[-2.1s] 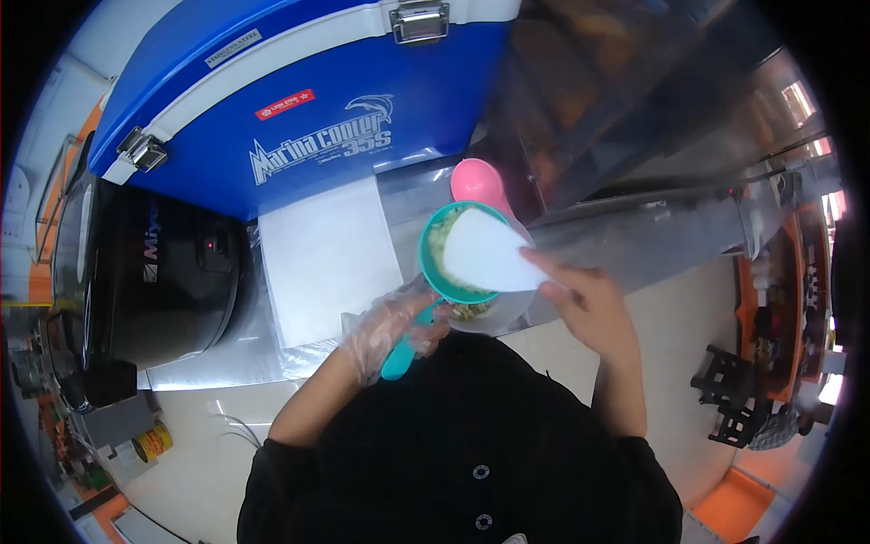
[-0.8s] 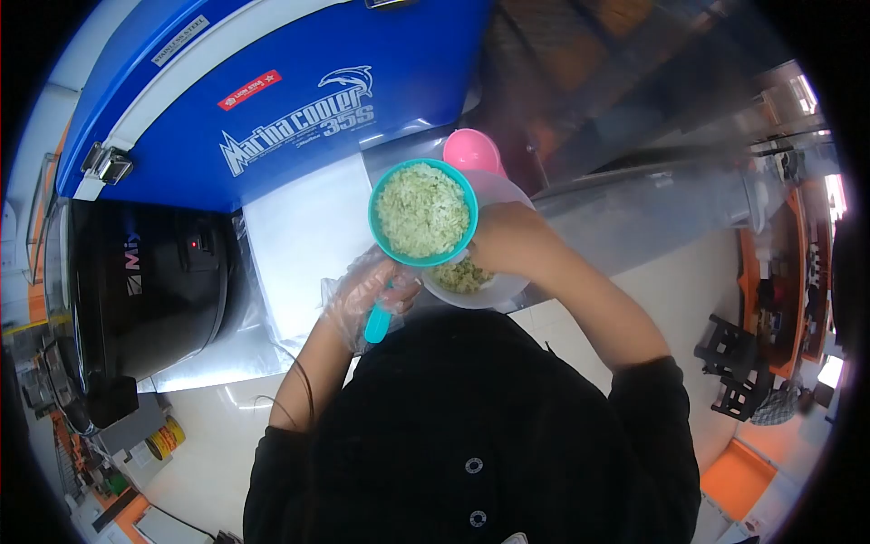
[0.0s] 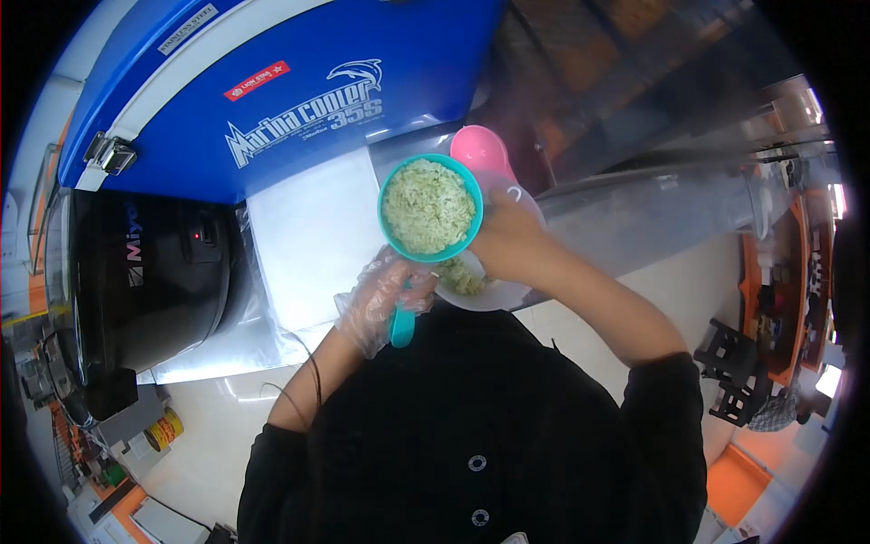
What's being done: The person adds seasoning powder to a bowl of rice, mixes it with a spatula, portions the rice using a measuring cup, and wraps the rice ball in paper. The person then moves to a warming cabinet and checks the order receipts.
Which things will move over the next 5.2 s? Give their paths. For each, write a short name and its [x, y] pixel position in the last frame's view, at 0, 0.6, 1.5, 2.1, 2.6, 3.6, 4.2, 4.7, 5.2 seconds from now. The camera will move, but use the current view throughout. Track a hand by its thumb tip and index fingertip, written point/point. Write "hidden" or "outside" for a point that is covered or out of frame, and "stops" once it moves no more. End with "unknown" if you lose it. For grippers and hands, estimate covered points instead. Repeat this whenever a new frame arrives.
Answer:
teal measuring cup: [430, 209] [391, 202] [465, 225] [482, 243] [467, 233] [431, 198] [424, 199] [470, 213] [464, 219]
white rice paddle: [472, 261] [512, 242] [571, 190] [563, 249] [572, 222] [470, 250] [557, 218] [512, 220] [569, 205]
portion of green seasoned rice: [428, 207] [389, 200] [466, 224] [481, 241] [467, 230] [431, 196] [428, 197] [472, 212] [466, 218]
left hand: [422, 260]/[419, 266] [388, 267]/[389, 276] [435, 281]/[433, 293] [449, 298]/[453, 280] [431, 289]/[428, 295] [404, 242]/[403, 258] [401, 255]/[403, 267] [455, 265]/[452, 277] [436, 283]/[440, 286]
right hand: [490, 248]/[481, 246] [542, 222]/[541, 223] [603, 259]/[613, 202] [610, 280]/[595, 243] [613, 257]/[603, 220] [494, 244]/[479, 230] [595, 241]/[591, 206] [537, 324]/[521, 260] [595, 298]/[608, 240]

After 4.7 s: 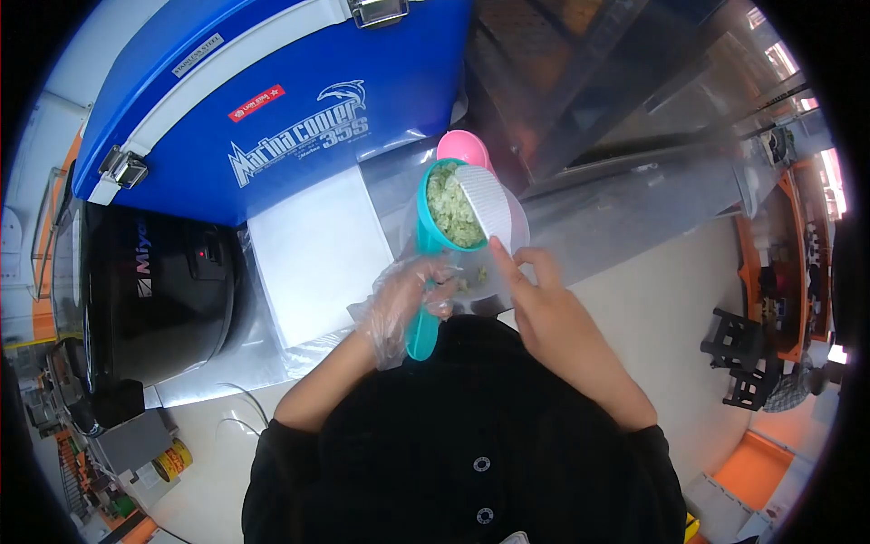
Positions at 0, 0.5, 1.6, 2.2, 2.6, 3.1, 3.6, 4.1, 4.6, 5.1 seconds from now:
teal measuring cup: [451, 208] [445, 212] [454, 216] [454, 228] [460, 234] [450, 219] [445, 221] [448, 212] [432, 199] [415, 231]
white rice paddle: [488, 208] [537, 189] [478, 223] [477, 215] [464, 227] [494, 236] [470, 214] [457, 218] [470, 229] [509, 243]
portion of green seasoned rice: [453, 207] [446, 211] [432, 219] [439, 239] [463, 260] [437, 215] [437, 234] [468, 179] [425, 189] [425, 225]
left hand: [442, 257]/[440, 268] [425, 273]/[428, 275] [436, 279]/[441, 280] [436, 287]/[430, 291] [436, 290]/[426, 295] [430, 282]/[428, 291] [427, 280]/[424, 287] [416, 271]/[418, 278] [416, 271]/[418, 270] [408, 288]/[410, 306]
right hand: [524, 305]/[499, 241] [576, 273]/[581, 217] [523, 283]/[514, 239] [537, 274]/[520, 233] [527, 273]/[511, 238] [539, 280]/[527, 247] [524, 259]/[507, 224] [517, 261]/[498, 226] [525, 280]/[511, 245] [543, 269]/[528, 236]

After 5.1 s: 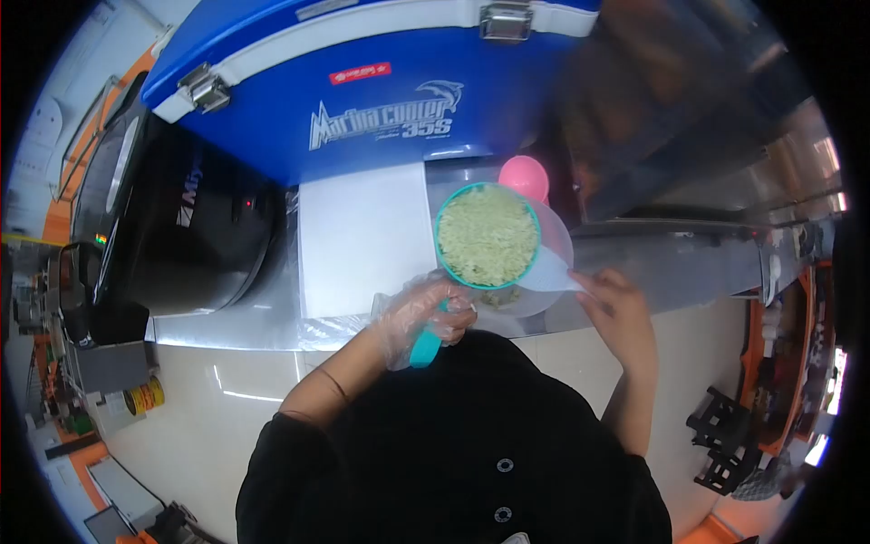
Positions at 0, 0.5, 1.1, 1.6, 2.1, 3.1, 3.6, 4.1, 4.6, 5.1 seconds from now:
teal measuring cup: [487, 237] [389, 237] [443, 252] [364, 236] [360, 234] [542, 268] [484, 249] stops
white rice paddle: [548, 273] [491, 258] [529, 248] stops
portion of green seasoned rice: [487, 235] [380, 237] [415, 251] hidden hidden [344, 239] [344, 239] [344, 239] [350, 264] [350, 260]
white wrapping paper sheet: [367, 239] [367, 239] [367, 239] [367, 239] [367, 239] [367, 239] [367, 239] [363, 242] [369, 264] [370, 259]
left hand: [462, 288]/[459, 305] [361, 287]/[356, 306] [310, 286]/[311, 260] [308, 293]/[303, 256] [310, 293]/[304, 256] [314, 312]/[319, 284] [337, 314]/[342, 283] [320, 316]/[332, 301] [323, 257]/[323, 259] [348, 219]/[349, 194]
right hand: [581, 302]/[576, 270] [472, 296]/[467, 284] [419, 271]/[405, 268] [354, 248]/[348, 219] [348, 248]/[337, 215] [515, 296]/[524, 241] [420, 298]/[406, 279] [408, 317]/[406, 315] [417, 269]/[423, 271] [349, 307]/[342, 278]

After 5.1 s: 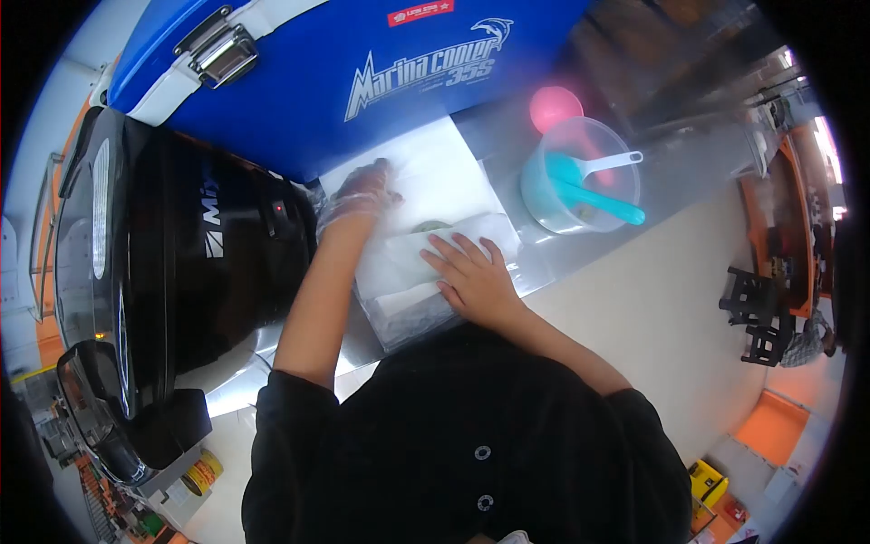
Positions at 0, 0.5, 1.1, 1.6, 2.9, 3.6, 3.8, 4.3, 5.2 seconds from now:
white wrapping paper sheet: [424, 231] [424, 227] [433, 243] [450, 248] [436, 242] [425, 239] [399, 252] [582, 298] [740, 286]
left hand: [396, 193]/[384, 168] [394, 207]/[386, 187] [388, 236]/[399, 227] [396, 268]/[407, 258] [401, 262]/[386, 250] [407, 280]/[396, 258] [357, 281]/[386, 252] [582, 346]/[589, 312] [760, 284]/[755, 281]
right hand: [445, 284]/[429, 254] [445, 284]/[431, 255] [462, 203]/[446, 184] [504, 249]/[495, 241] [472, 243]/[466, 229] [453, 250]/[450, 244] [436, 275]/[426, 269] [643, 321]/[645, 306] [768, 307]/[771, 304]

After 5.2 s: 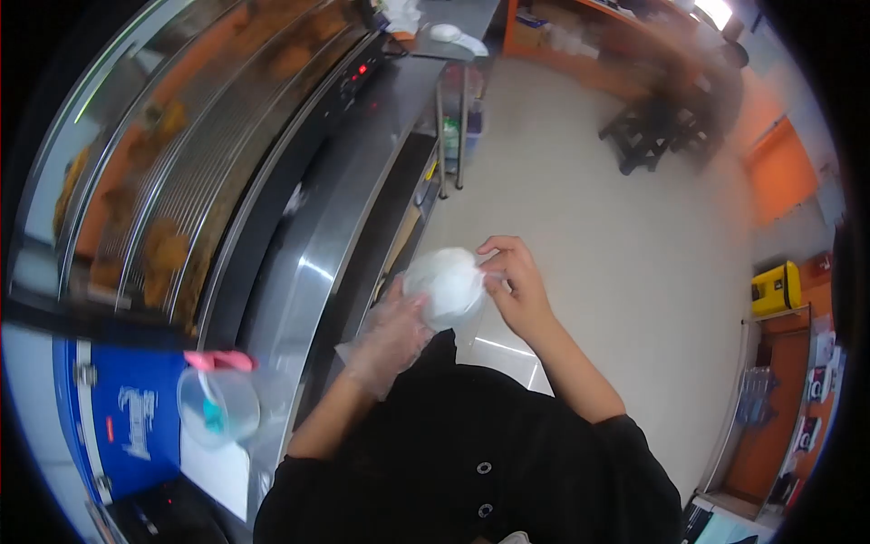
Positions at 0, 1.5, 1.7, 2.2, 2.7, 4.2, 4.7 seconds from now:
white wrapping paper sheet: [444, 284] [432, 126] [462, 224] [386, 221] [456, 45] hidden hidden
orange and blue paper food package: [394, 48] [394, 48] [377, 38] outside [456, 15] [444, 5] outside
left hand: [413, 288]/[434, 271] [429, 115]/[416, 138] [460, 222]/[450, 237] [377, 222]/[366, 229] [447, 38]/[442, 48] outside outside
right hand: [482, 278]/[482, 269] [400, 68]/[390, 67] [390, 15]/[377, 6] outside [481, 13]/[478, 7] [453, 7]/[450, 2] outside

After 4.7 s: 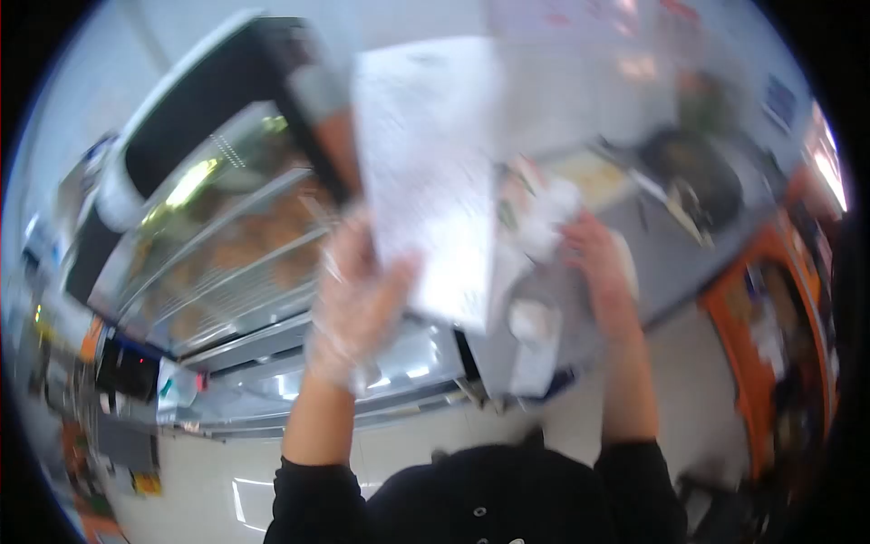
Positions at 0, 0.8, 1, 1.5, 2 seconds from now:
long white order receipt: [428, 180] [621, 341] [595, 323] [326, 174] [273, 121]
left hand: [422, 256]/[398, 199] [464, 256]/[428, 224] [381, 292]/[356, 278] [250, 171]/[214, 123] [77, 272]/[76, 270]
right hand: [606, 275]/[577, 217] [645, 297]/[641, 281] [610, 287]/[611, 260] [298, 134]/[293, 58] [228, 61]/[215, 37]

